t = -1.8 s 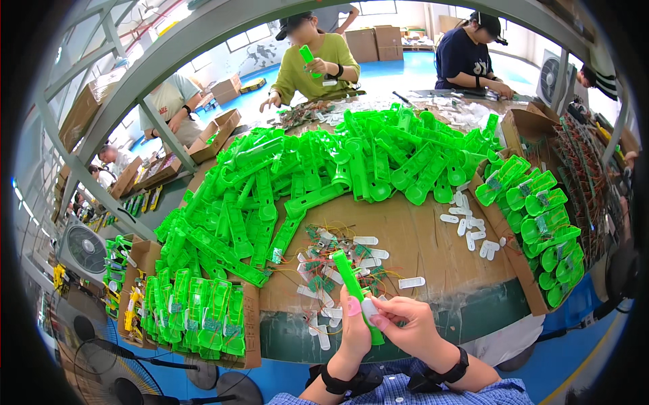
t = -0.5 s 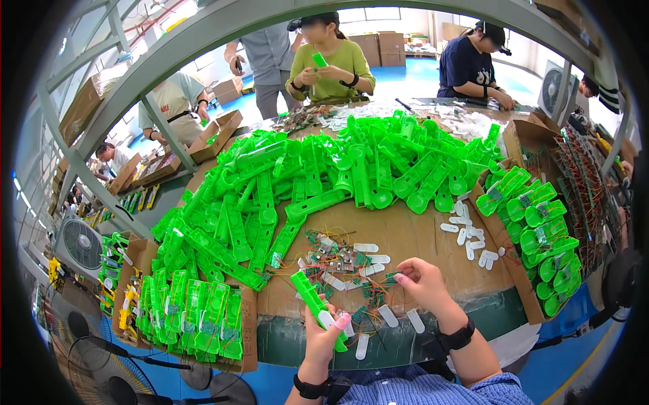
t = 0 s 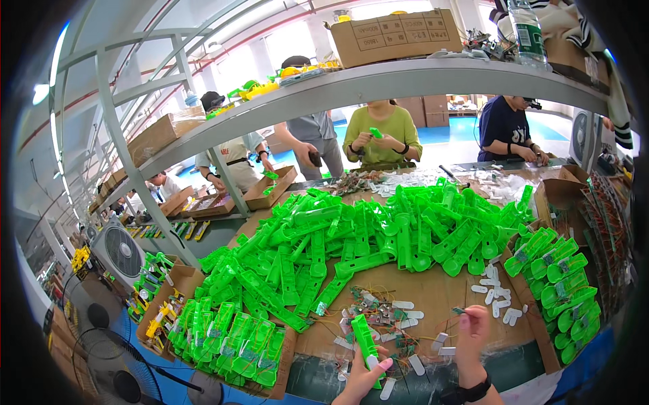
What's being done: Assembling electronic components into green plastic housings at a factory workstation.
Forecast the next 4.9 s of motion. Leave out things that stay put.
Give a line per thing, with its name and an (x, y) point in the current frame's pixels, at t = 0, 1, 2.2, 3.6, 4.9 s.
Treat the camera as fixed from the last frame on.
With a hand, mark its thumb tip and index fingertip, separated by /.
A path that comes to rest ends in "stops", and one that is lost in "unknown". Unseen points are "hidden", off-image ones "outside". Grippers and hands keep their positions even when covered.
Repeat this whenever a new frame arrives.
green plastic housing: (367, 347) (374, 342) (358, 355) (384, 332) (399, 331)
small circuit board with wires: (458, 311) (416, 348) (408, 350) (400, 354) (403, 360)
white oblong plastic cover: (373, 362) (386, 362) (381, 368) (377, 351) (389, 347)
left hand: (389, 360)/(374, 339) (404, 353)/(399, 341) (402, 356)/(379, 343) (375, 349)/(387, 328) (395, 353)/(394, 329)
right hand: (458, 319)/(462, 315) (423, 350)/(425, 342) (414, 354)/(415, 347) (411, 356)/(409, 344) (407, 357)/(410, 353)

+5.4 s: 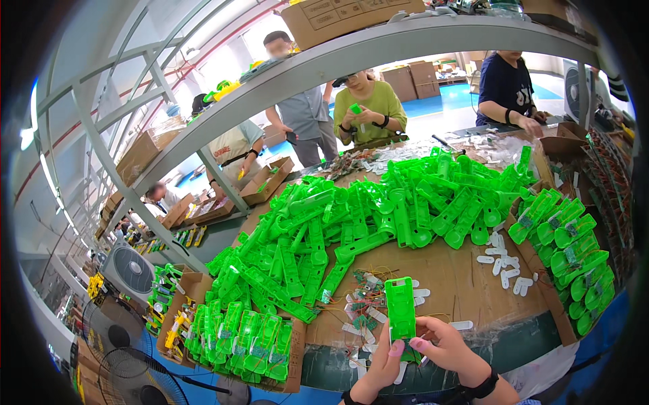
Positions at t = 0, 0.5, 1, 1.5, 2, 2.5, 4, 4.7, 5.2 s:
green plastic housing: (403, 316) (421, 312) (424, 317) (425, 314) (425, 313) (423, 310) (399, 310) (419, 305) (426, 305)
small circuit board with wires: (408, 347) (412, 335) (411, 338) (412, 335) (414, 334) (414, 332) (404, 331) (416, 331) (421, 332)
white oblong plastic cover: hidden hidden hidden hidden hidden hidden (390, 337) (403, 333) (409, 334)
left hand: (399, 341)/(395, 315) (407, 345)/(402, 319) (403, 345)/(398, 335) (401, 342)/(398, 336) (407, 340)/(405, 323) (407, 339)/(402, 324) (407, 336)/(406, 323) (411, 342)/(411, 320) (417, 342)/(417, 320)
right hand: (414, 342)/(413, 321) (422, 331)/(418, 315) (425, 338)/(413, 322) (423, 336)/(413, 322) (424, 334)/(416, 319) (422, 331)/(414, 315) (418, 333)/(414, 322) (420, 335)/(421, 316) (421, 333)/(425, 315)

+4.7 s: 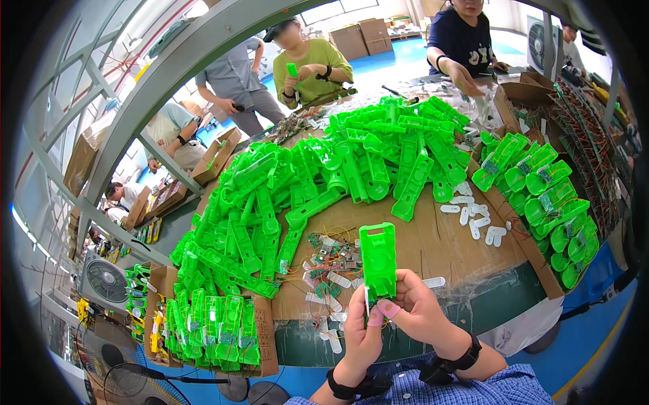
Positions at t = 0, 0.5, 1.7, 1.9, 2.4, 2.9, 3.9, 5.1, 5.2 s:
green plastic housing: (379, 267) (386, 267) (396, 268) (401, 266) (417, 254) (417, 256) (419, 261) stops
small circuit board with wires: (380, 297) (385, 298) (395, 293) (399, 292) (414, 281) (414, 283) (415, 288) stops
white oblong plastic cover: (367, 300) (373, 301) (383, 295) (388, 294) (405, 279) (403, 282) hidden (404, 290) (405, 292)
left hand: (378, 310)/(373, 285) (384, 309)/(380, 285) (392, 301)/(389, 282) (397, 300)/(390, 280) (412, 287)/(410, 266) (412, 290)/(410, 269) unknown
right hand: (384, 302)/(383, 280) (386, 300)/(387, 278) (395, 297)/(394, 274) (400, 288)/(399, 282) (414, 281)/(410, 262) (416, 282)/(411, 261) (416, 288)/(412, 269) (414, 291)/(416, 261) (415, 291)/(417, 261)

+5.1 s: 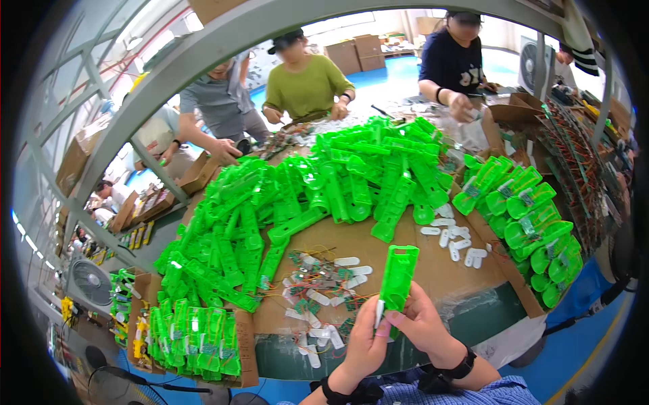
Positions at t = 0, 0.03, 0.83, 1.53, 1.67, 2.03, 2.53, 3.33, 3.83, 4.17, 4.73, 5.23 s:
green plastic housing: (396, 283) (397, 284) (309, 291) (337, 302) (341, 307) (363, 306) (373, 305) (390, 321) (395, 315) (374, 307) (373, 300) (393, 299)
small circuit board with wires: (391, 310) (392, 311) (324, 307) (339, 323) (341, 327) (365, 329) (373, 325) (383, 334) (387, 327) (372, 325) (374, 317) (388, 322)
white oblong plastic cover: (379, 312) (380, 313) (307, 307) (332, 317) (334, 321) (353, 330) (362, 331) (371, 344) (374, 336) (360, 326) (363, 313) (378, 317)
left hand: (387, 321)/(385, 299) (389, 321)/(386, 299) (313, 309)/(314, 289) (337, 323)/(327, 301) (338, 328)/(338, 303) (365, 344)/(356, 311) (376, 341)/(367, 308) (386, 349)/(378, 310) (387, 345)/(388, 316) (379, 331)/(372, 305) (376, 323)/(367, 295) (385, 335)/(377, 302)
right hand: (389, 313)/(392, 284) (390, 313)/(393, 284) (381, 348)/(362, 315) (398, 310)/(407, 281) (398, 307)/(405, 284) (390, 321)/(385, 297) (405, 302)/(392, 284) (409, 306)/(403, 297) (415, 302)/(408, 291) (433, 282)/(422, 290) (414, 301)/(408, 315) (397, 311)/(395, 293)

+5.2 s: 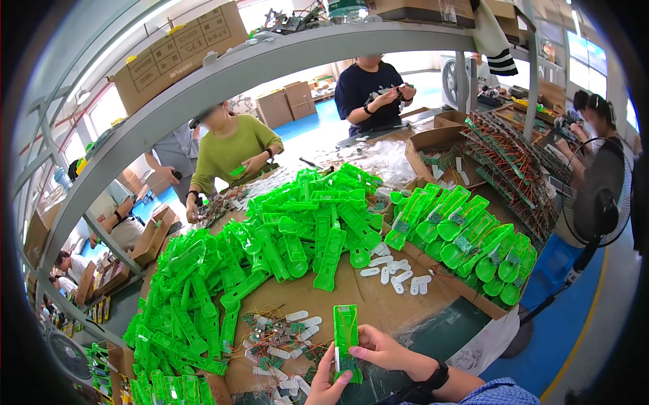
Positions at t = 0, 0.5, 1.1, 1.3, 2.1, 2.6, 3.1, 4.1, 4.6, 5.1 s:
green plastic housing: (347, 341) (351, 329) (332, 294) (331, 281) (372, 218) (380, 195) (478, 247) (403, 195) stops
small circuit board with wires: (348, 362) (354, 337) (338, 305) (336, 291) (372, 221) (372, 218) (457, 267) (387, 199) hidden hidden
white oblong plastic cover: (337, 359) (343, 338) (327, 304) (325, 289) hidden hidden hidden hidden hidden hidden
green housing with circuit board: (407, 217) (407, 217) (411, 207) (410, 204) (417, 208) (423, 202) stops
left hand: (348, 374)/(331, 347) (347, 364)/(341, 339) (344, 309)/(338, 292) (343, 294)/(337, 278) (368, 227)/(364, 216) (370, 226)/(364, 209) (452, 274)/(456, 256) (388, 203)/(386, 191) (385, 192)/(385, 187) (323, 178)/(318, 173)
right hand: (352, 351)/(348, 335) (358, 330)/(357, 294) (394, 253)/(394, 215) (398, 238)/(398, 223) (424, 219)/(419, 200) (472, 204)/(466, 192) (434, 349)/(431, 343) (437, 340)/(440, 337) (438, 338)/(441, 336) (441, 339)/(446, 340)

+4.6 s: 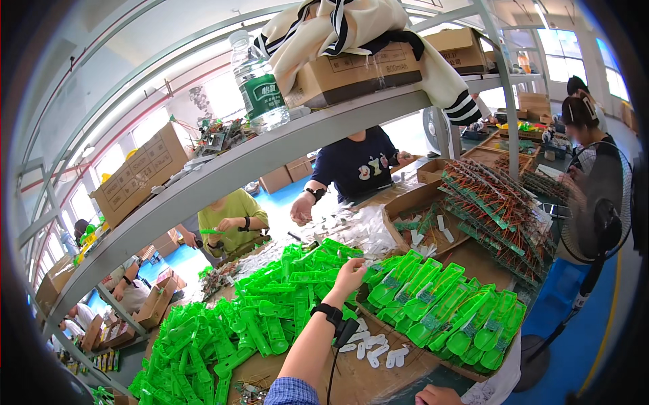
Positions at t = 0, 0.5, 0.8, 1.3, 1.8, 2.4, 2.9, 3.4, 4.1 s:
small circuit board with wires: hidden hidden (306, 230) (302, 229) (320, 248) (316, 225) (312, 224) (311, 226) (363, 148)
left hand: (364, 266)/(365, 261) (303, 259)/(298, 254) (308, 246)/(298, 231) (302, 239)/(300, 233) (316, 255)/(310, 244) (315, 224)/(310, 221) (319, 224)/(310, 220) (318, 228)/(308, 221) (346, 318)/(346, 309)

